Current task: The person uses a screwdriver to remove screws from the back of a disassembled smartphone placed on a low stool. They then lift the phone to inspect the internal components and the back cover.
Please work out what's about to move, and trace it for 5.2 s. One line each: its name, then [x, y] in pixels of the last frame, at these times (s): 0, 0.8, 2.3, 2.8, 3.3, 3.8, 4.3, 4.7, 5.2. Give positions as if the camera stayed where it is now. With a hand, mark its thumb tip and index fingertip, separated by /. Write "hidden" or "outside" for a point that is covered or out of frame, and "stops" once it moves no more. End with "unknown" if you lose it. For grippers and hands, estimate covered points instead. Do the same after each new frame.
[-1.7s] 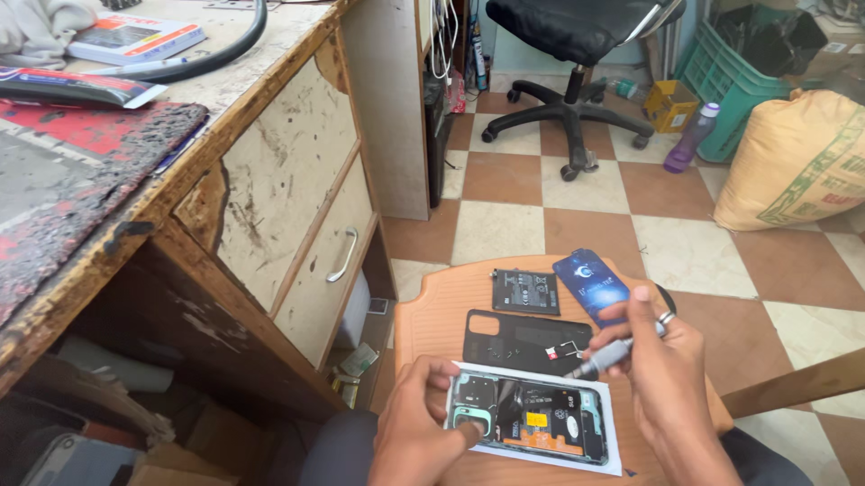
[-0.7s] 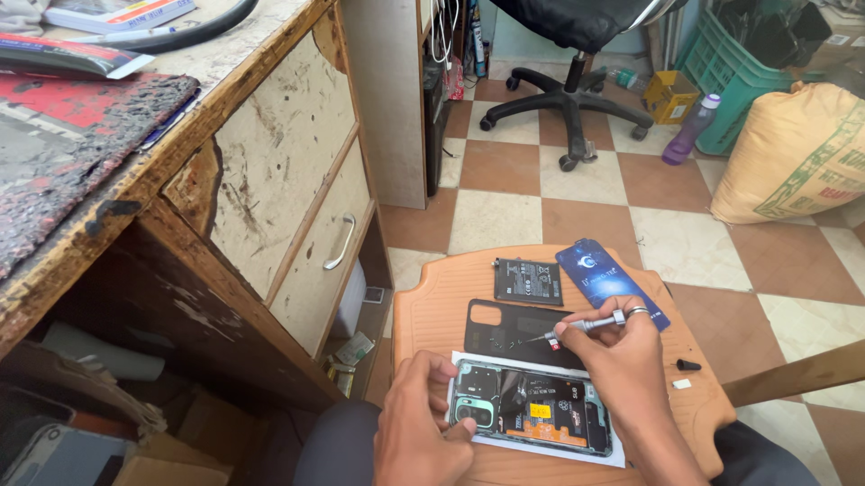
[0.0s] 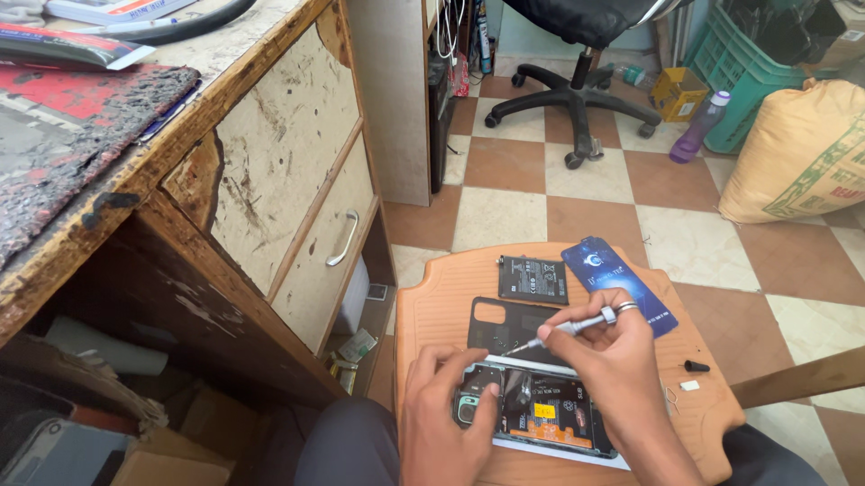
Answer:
silver precision screwdriver: [568, 328] [544, 339] [544, 339] [543, 338] [542, 340] [536, 341] [539, 339] [537, 340] [524, 345]
left hand: [490, 388]/[483, 352] [478, 383]/[476, 375] [462, 376]/[458, 371] [462, 376]/[455, 365] [464, 377]/[456, 367] [467, 378]/[461, 368] [480, 377]/[480, 364] stops
right hand: [547, 331]/[589, 315] [523, 341]/[563, 318] [521, 342]/[564, 319] [521, 343]/[561, 320] [519, 342]/[559, 321] [514, 342]/[553, 322] [516, 341]/[555, 320] [513, 343]/[552, 321] [502, 348]/[524, 329]

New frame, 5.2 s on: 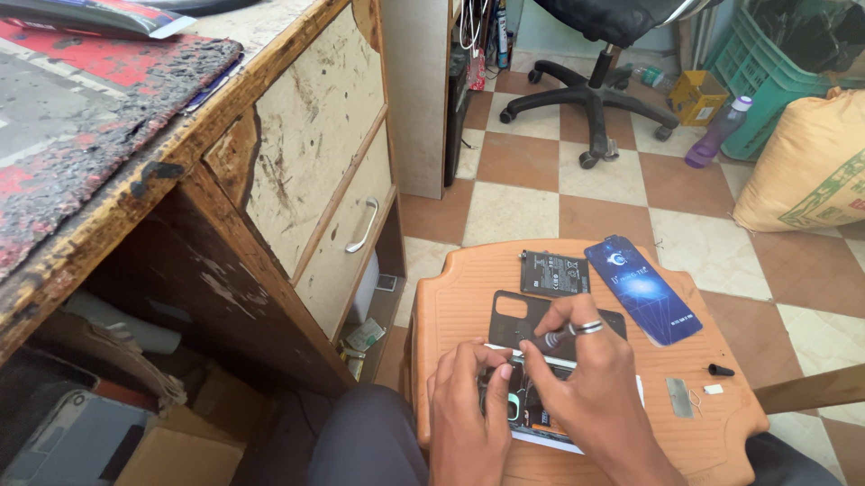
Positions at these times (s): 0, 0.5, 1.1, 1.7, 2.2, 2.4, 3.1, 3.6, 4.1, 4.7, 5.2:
silver precision screwdriver: [551, 342] [561, 337] [555, 337] [525, 332] [532, 328] [536, 330] [536, 333] [533, 334] [558, 337] stops
left hand: [504, 366]/[498, 362] [496, 360]/[497, 361] [496, 363]/[492, 360] [480, 371]/[473, 362] [478, 368]/[471, 353] [480, 369]/[474, 354] [487, 370]/[482, 358] [492, 371]/[487, 363] [491, 374]/[489, 365] [492, 380]/[490, 369] [497, 378]/[493, 368]
right hand: [527, 344]/[552, 326] [534, 338]/[576, 320] [529, 337]/[560, 321] [509, 339]/[507, 296] [512, 332]/[516, 288] [514, 327]/[525, 297] [516, 336]/[523, 298] [511, 338]/[524, 310] [541, 335]/[558, 323] stops

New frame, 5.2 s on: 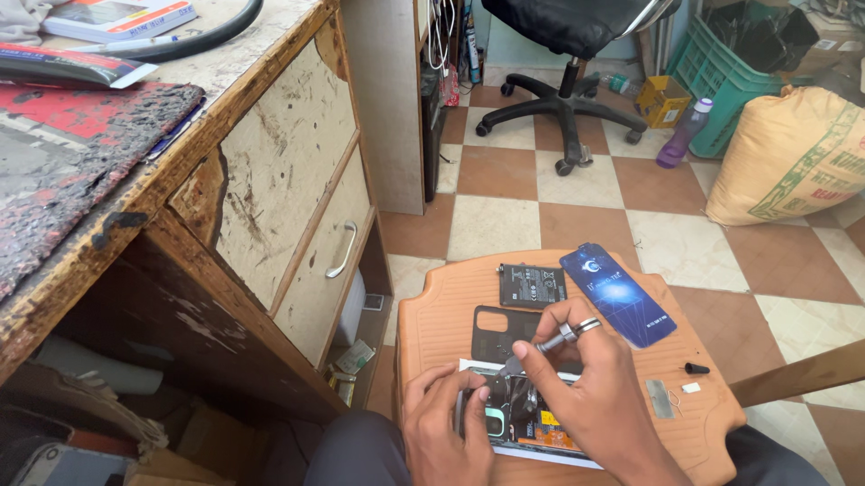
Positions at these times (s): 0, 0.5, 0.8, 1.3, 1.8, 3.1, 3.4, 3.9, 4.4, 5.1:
silver precision screwdriver: [538, 351] [540, 348] [545, 357] [537, 363] [519, 381] [520, 386] [518, 387] [520, 383] [535, 366] [559, 332]
left hand: [481, 394]/[476, 384] [485, 393]/[482, 383] [490, 413]/[499, 380] [487, 418]/[503, 385] [488, 415]/[501, 392] [477, 414]/[482, 368] [477, 411]/[478, 368] [469, 407]/[471, 365] stops
right hand: [519, 347]/[538, 336] [524, 354]/[537, 335] [531, 370]/[534, 338] [521, 382]/[522, 350] [515, 400]/[500, 338] [498, 386]/[505, 346] [506, 403]/[500, 342] [511, 398]/[498, 329] [511, 376]/[516, 350] [546, 334]/[555, 310]

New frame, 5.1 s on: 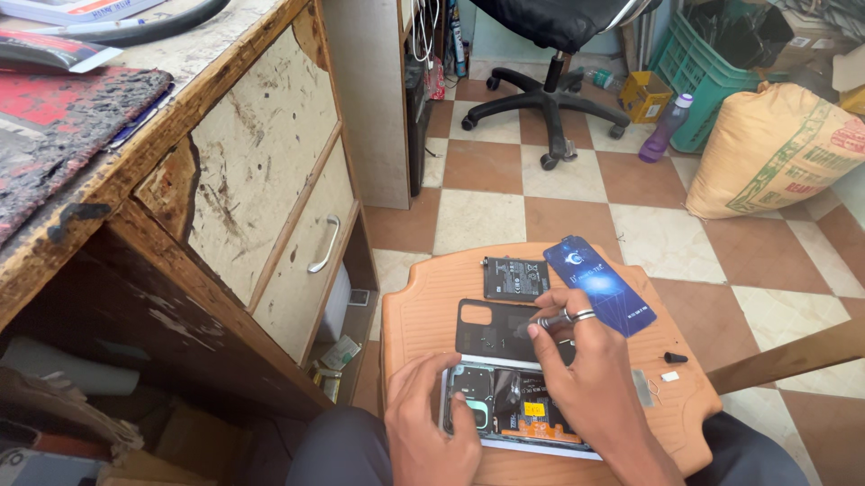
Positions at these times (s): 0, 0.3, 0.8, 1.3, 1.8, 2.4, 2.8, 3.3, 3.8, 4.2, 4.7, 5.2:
silver precision screwdriver: [546, 324] [543, 323] [520, 337] [519, 337] [532, 342] [506, 357] stops
left hand: [451, 399]/[454, 359] [470, 386]/[453, 351] [461, 372]/[453, 355] [461, 373]/[457, 358] [442, 369]/[440, 354] [433, 376]/[435, 359] [434, 377]/[434, 355] [435, 380]/[430, 360] [444, 391]/[442, 372] [445, 396]/[442, 383] stops
right hand: [533, 327]/[542, 303] [533, 326]/[541, 305] [511, 339]/[519, 318] [511, 340]/[519, 318] [510, 345]/[548, 327] [482, 380]/[513, 345] [478, 384]/[507, 349] [477, 379]/[505, 346] [480, 378]/[508, 345] [482, 376]/[511, 344] [481, 378]/[510, 346] [475, 378]/[506, 349]

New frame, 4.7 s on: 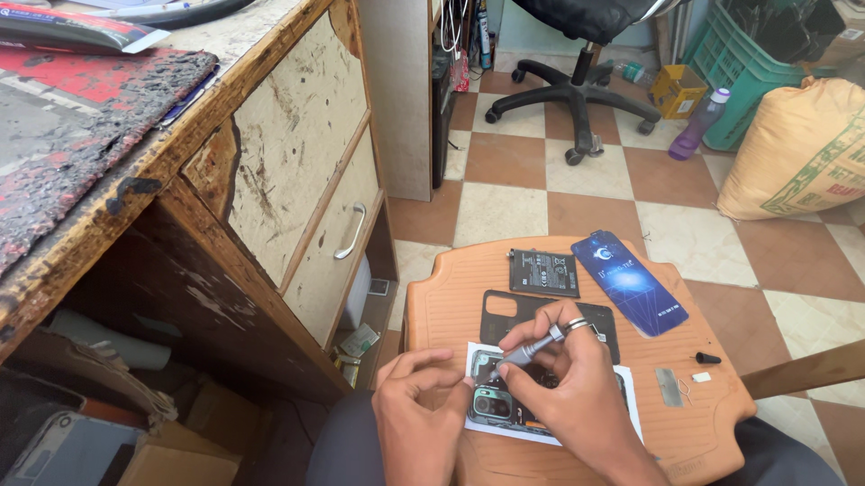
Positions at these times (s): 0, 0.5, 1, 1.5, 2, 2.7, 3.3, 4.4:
silver precision screwdriver: [528, 351] [527, 352] [528, 349] [527, 351] [483, 364] [482, 365] [501, 353] [506, 351]
left hand: [465, 385]/[460, 371] [465, 386]/[460, 367] [467, 386]/[460, 371] [466, 385]/[459, 371] [450, 367]/[441, 352] [458, 371]/[448, 361] [467, 374]/[457, 366] [472, 375]/[457, 362]
right hand: [504, 369]/[535, 338] [499, 369]/[531, 341] [496, 362]/[525, 339] [493, 360]/[524, 340] [471, 381]/[455, 347] [471, 375]/[462, 335] [482, 361]/[477, 338] [483, 354]/[500, 346]

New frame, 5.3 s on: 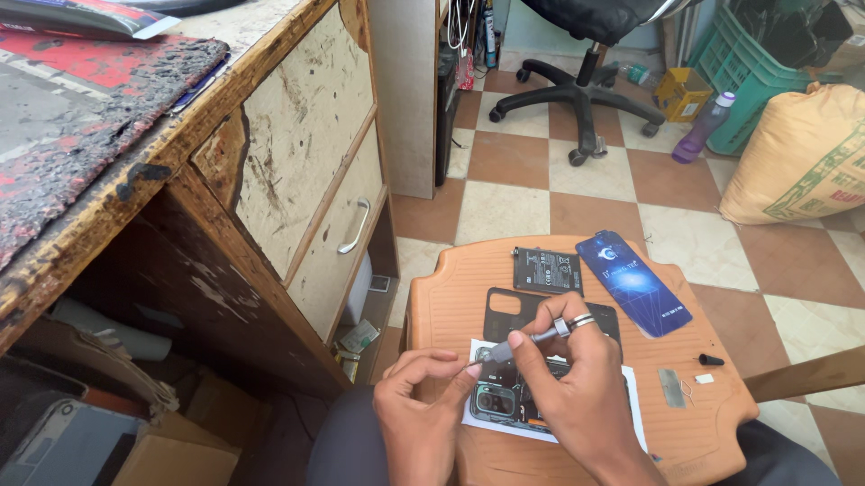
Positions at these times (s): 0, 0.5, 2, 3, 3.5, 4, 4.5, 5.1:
silver precision screwdriver: [524, 342] [525, 342] [525, 345] [552, 365] [533, 393] [544, 390] stops
right hand: [515, 336]/[535, 335] [514, 336]/[534, 333] [510, 346]/[531, 336] [530, 381]/[546, 363] [509, 406]/[512, 378] [520, 397]/[524, 359] [526, 408]/[520, 366] [530, 407]/[518, 363]

